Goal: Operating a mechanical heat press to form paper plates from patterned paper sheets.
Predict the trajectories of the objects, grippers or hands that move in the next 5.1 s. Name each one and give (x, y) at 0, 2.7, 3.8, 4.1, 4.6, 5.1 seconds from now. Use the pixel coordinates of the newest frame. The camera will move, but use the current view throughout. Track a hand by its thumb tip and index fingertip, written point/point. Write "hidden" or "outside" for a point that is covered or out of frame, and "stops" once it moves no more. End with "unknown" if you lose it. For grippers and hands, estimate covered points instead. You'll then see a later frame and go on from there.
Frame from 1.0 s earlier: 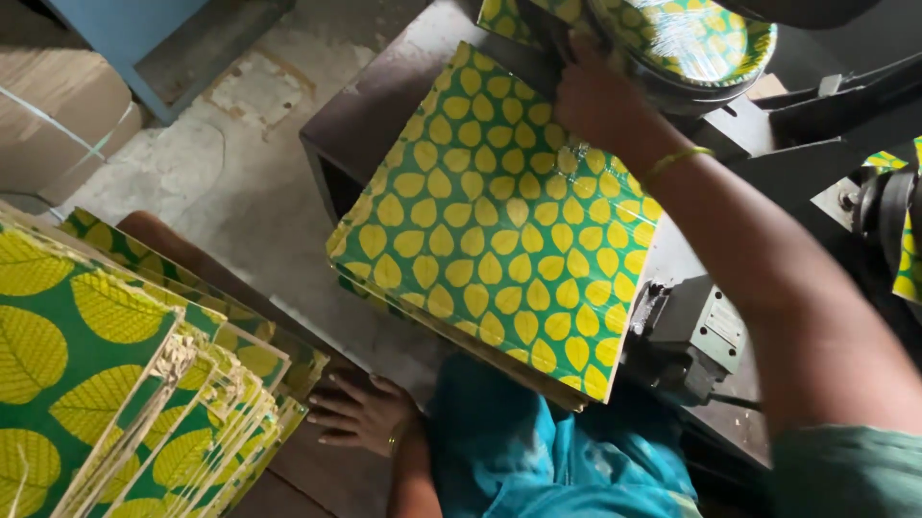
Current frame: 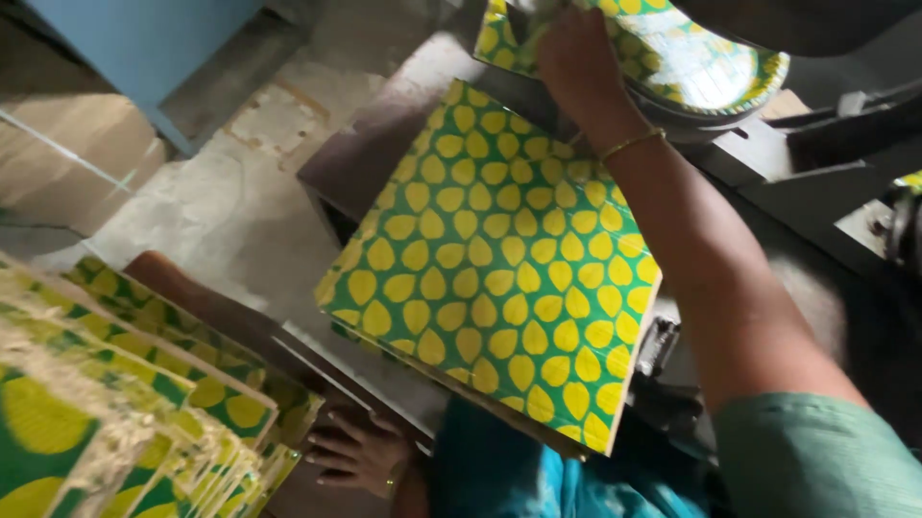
leaf-patterned paper plate: (691, 55) outside hidden hidden hidden hidden
leaf-patterned paper sheet (plate blank): (493, 262) hidden outside (782, 501) (668, 131) (690, 130)
left hand: (375, 413)/(331, 414) (522, 458)/(524, 429) outside (382, 502)/(371, 473) (387, 463)/(383, 445) (389, 460)/(384, 446)
right hand: (554, 54)/(562, 55) outside outside outside (734, 233)/(729, 219) (714, 191)/(713, 168)

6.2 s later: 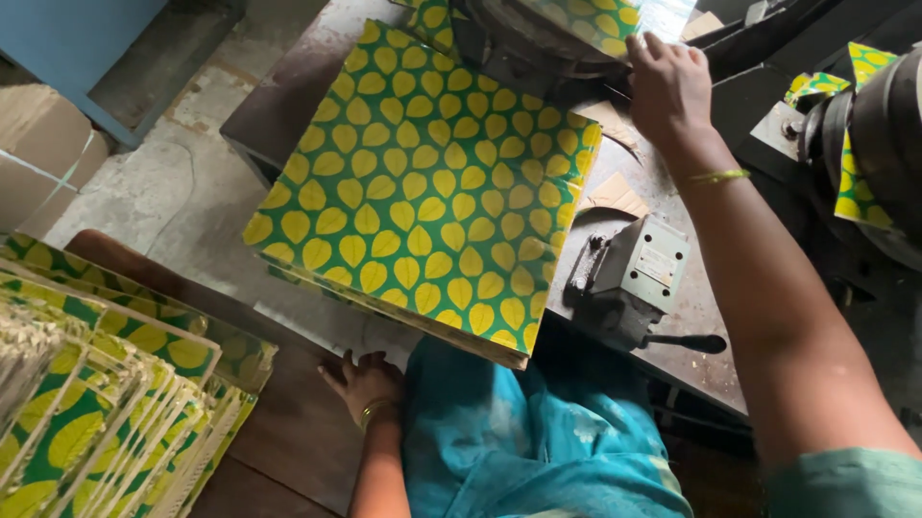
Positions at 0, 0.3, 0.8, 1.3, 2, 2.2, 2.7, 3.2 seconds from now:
leaf-patterned paper sheet (plate blank): (598, 17) (630, 64) stops
right hand: (634, 76)/(631, 35) (665, 265)/(631, 242) (632, 430)/(589, 399) (599, 434)/(574, 398) (593, 425)/(568, 386) stops

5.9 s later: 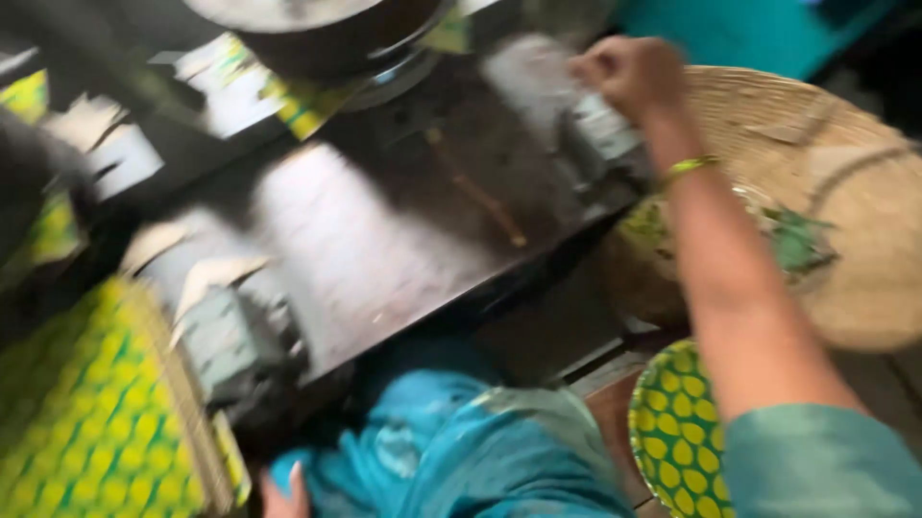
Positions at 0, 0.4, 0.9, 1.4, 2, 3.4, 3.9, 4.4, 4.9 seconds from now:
leaf-patterned paper plate: hidden hidden hidden hidden hidden hidden (348, 36) (373, 251) outside
black valve lever: hidden (654, 51) (663, 51) (663, 57) hidden (735, 156) stops
left hand: (298, 462)/(259, 461) (308, 427)/(275, 427) (310, 425)/(279, 426) (307, 428)/(276, 431) (309, 423)/(282, 432) (312, 436)/(277, 435) (313, 429)/(282, 429) (320, 423)/(291, 418) (276, 430)/(250, 409)
right hand: (571, 62)/(588, 64) (623, 60)/(634, 54) (633, 60)/(648, 53) (624, 58)/(642, 59) (722, 62)/(726, 66) (406, 77)/(383, 40) (366, 87)/(381, 26) (455, 321)/(443, 311) (731, 439)/(751, 418)

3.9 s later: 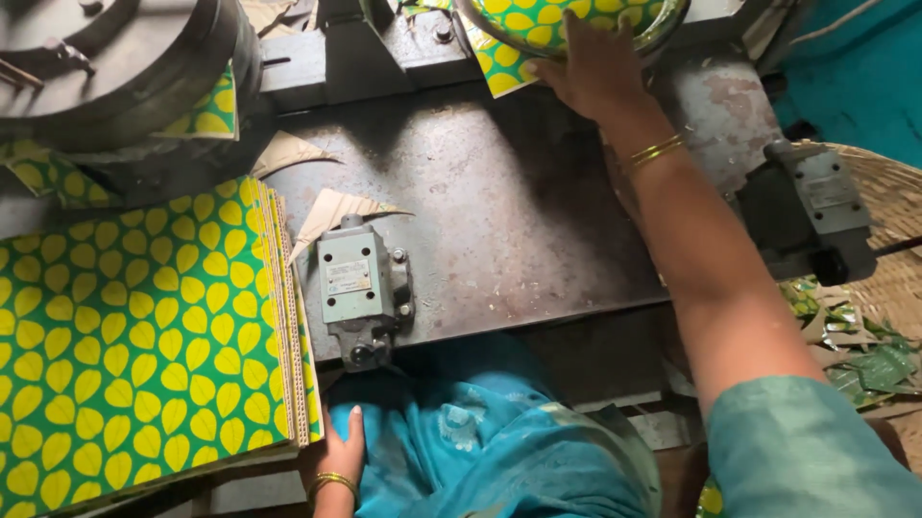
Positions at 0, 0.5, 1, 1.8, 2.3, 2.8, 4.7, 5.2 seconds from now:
leaf-patterned paper plate: (569, 14) (631, 264) outside outside stops
leaf-patterned paper sheet: (132, 345) (132, 345) (142, 353) (157, 363) outside (607, 309) (494, 92) (494, 92)
left hand: (359, 409)/(324, 399) (364, 402)/(332, 388) (330, 404)/(306, 375) (304, 431)/(271, 398) outside outside (356, 438)/(357, 422) (362, 426)/(365, 413)
right hand: (531, 69)/(573, 6) (609, 371)/(604, 358) outside (732, 512)/(741, 509) outside (658, 392)/(644, 381) (580, 152)/(612, 104) unknown

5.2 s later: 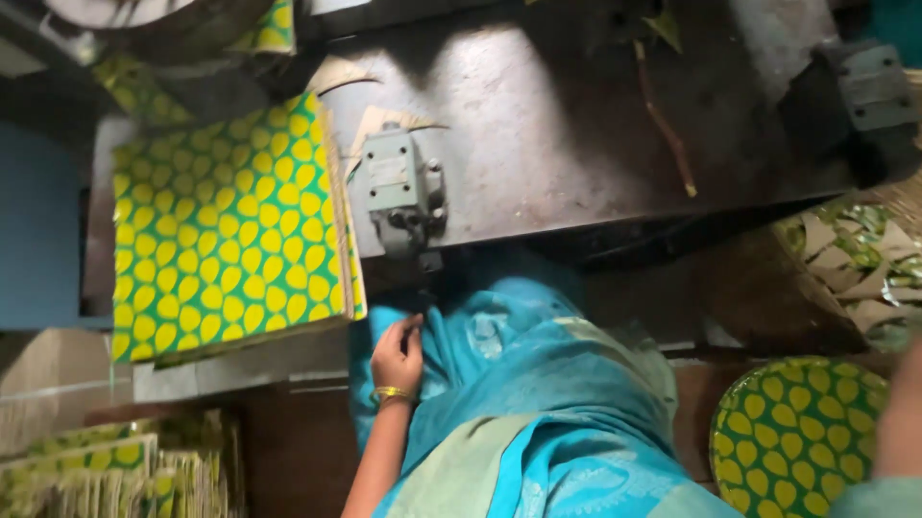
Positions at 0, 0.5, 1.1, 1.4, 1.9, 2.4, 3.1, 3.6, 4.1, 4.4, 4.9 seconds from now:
left hand: (413, 330)/(415, 319) (409, 336)/(412, 326) (409, 341)/(412, 331) (409, 338)/(412, 328) (410, 339)/(414, 329) (410, 340)/(414, 330) (407, 340)/(412, 329) (404, 338)/(410, 328) (415, 178)/(367, 136) (442, 127)/(388, 77) (430, 126)/(387, 76)

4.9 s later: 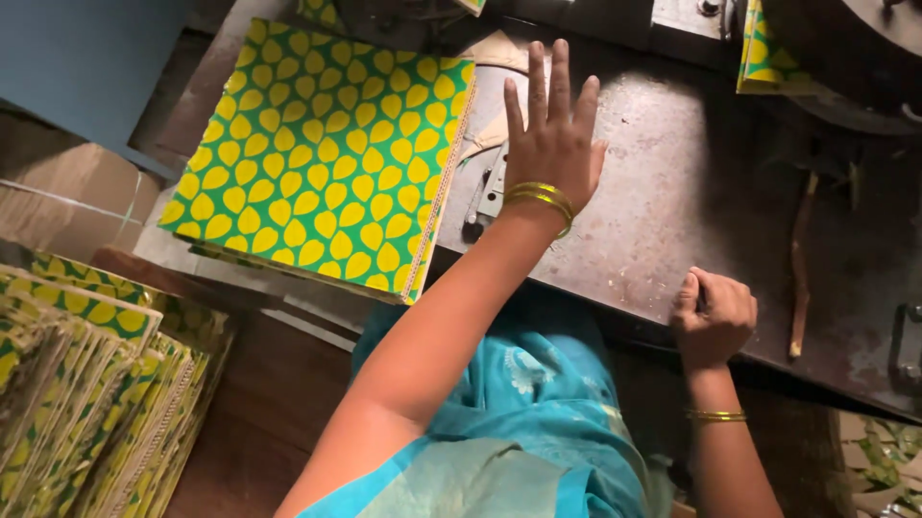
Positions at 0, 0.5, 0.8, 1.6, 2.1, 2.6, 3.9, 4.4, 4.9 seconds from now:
leaf-patterned paper sheet (plate blank): (470, 6) (470, 6) (470, 6) (470, 6) (470, 6) (470, 6) (470, 6) outside outside
left hand: (600, 145)/(592, 75) (591, 139)/(579, 84) (587, 139)/(577, 90) (592, 140)/(574, 89) (597, 152)/(579, 97) (471, 327)/(472, 318) (518, 315)/(515, 308) (520, 315)/(515, 310) (521, 310)/(515, 302)
right hand: (689, 277)/(693, 277) (693, 276)/(693, 281) (693, 277)/(693, 281) (692, 272)/(693, 278) (694, 272)/(693, 279) (620, 165)/(625, 155) (489, 53)/outside outside (497, 63)/(483, 52)

